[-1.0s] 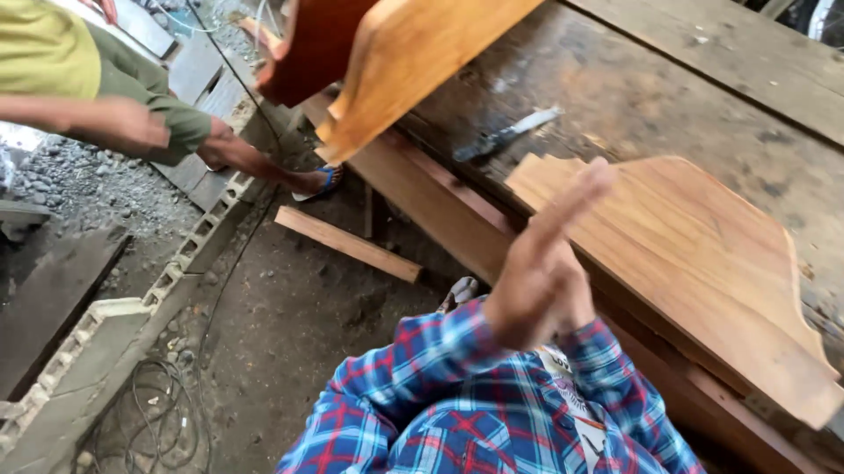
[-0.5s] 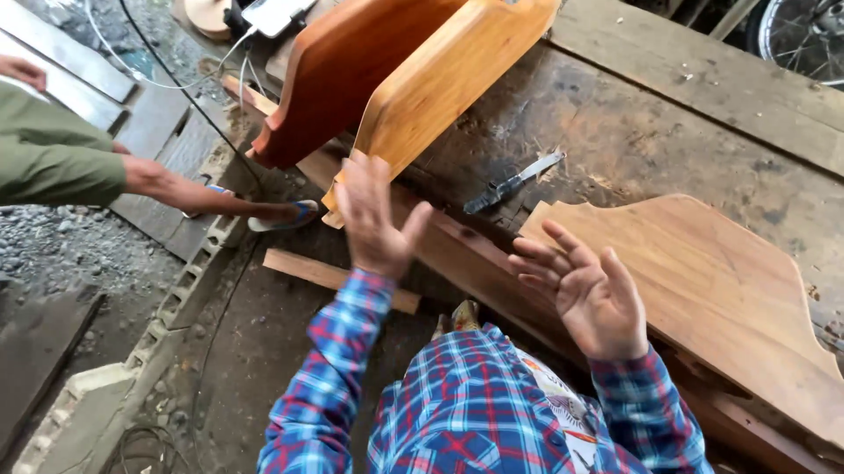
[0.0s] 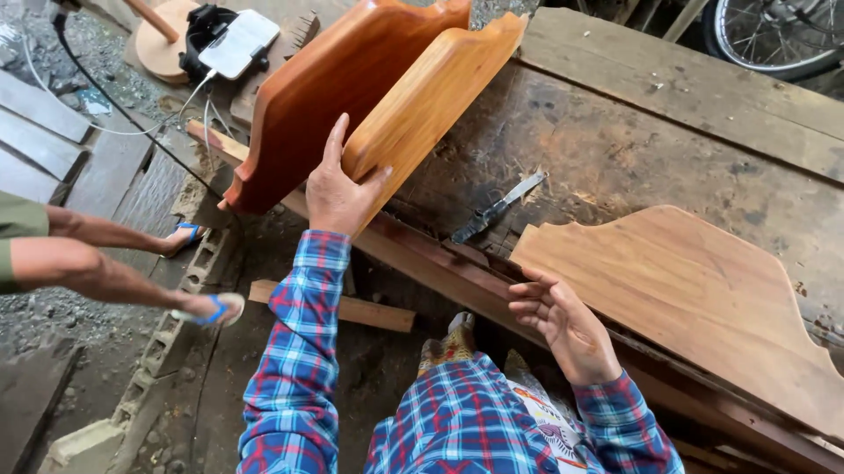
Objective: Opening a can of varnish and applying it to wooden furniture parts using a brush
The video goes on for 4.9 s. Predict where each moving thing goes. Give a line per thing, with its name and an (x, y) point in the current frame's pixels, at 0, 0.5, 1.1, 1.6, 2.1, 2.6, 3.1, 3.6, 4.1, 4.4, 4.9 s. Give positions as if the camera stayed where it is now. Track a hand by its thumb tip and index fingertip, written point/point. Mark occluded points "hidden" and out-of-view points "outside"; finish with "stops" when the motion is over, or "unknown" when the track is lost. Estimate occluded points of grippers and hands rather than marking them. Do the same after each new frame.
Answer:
golden varnished curved wooden panel: (429, 112) (422, 113) (424, 107) (424, 120) (394, 201) (571, 397) outside outside outside outside outside
left hand: (391, 169)/(345, 111) (364, 147)/(352, 132) (394, 148)/(360, 92) (388, 147)/(373, 124) (347, 247)/(312, 220) outside/(500, 442) outside/(628, 451) outside/(663, 444) outside outside outside
right hand: (560, 294)/(528, 270) (577, 289)/(547, 274) (583, 297)/(557, 283) (592, 308)/(570, 294) (543, 310)/(534, 284) (590, 410)/(555, 381) outside outside outside outside outside

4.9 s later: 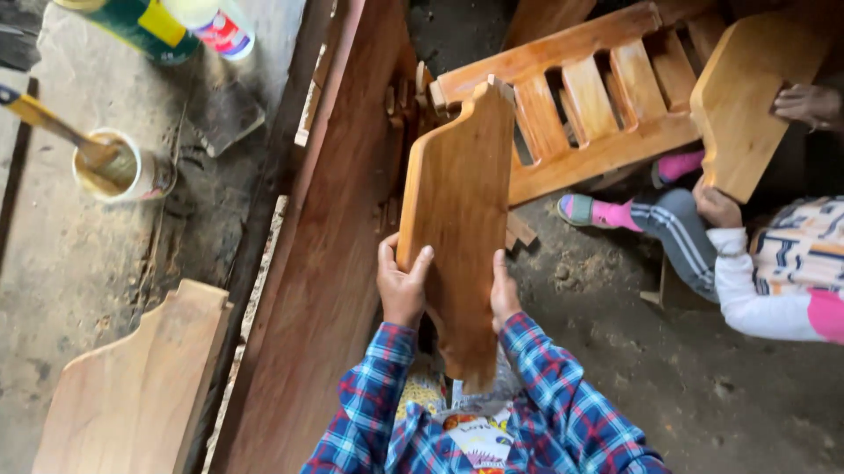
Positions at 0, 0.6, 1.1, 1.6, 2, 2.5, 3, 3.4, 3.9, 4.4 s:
golden varnished curved wooden panel: (462, 224) (519, 177) (529, 165) (530, 158) (539, 149) stops
left hand: (427, 250)/(404, 235) (495, 200)/(470, 199) (476, 220)/(457, 220) (417, 311)/(409, 309) (414, 274)/(415, 271) (218, 441)/(273, 369) outside outside outside outside
right hand: (492, 246)/(487, 260) (557, 183)/(554, 206) (574, 166)/(580, 190) (581, 166)/(591, 190) (519, 193)/(532, 176) (321, 422)/(302, 379) (332, 458)/(302, 436) (324, 468)/(315, 448) (404, 382)/(403, 362) (511, 339)/(518, 318)

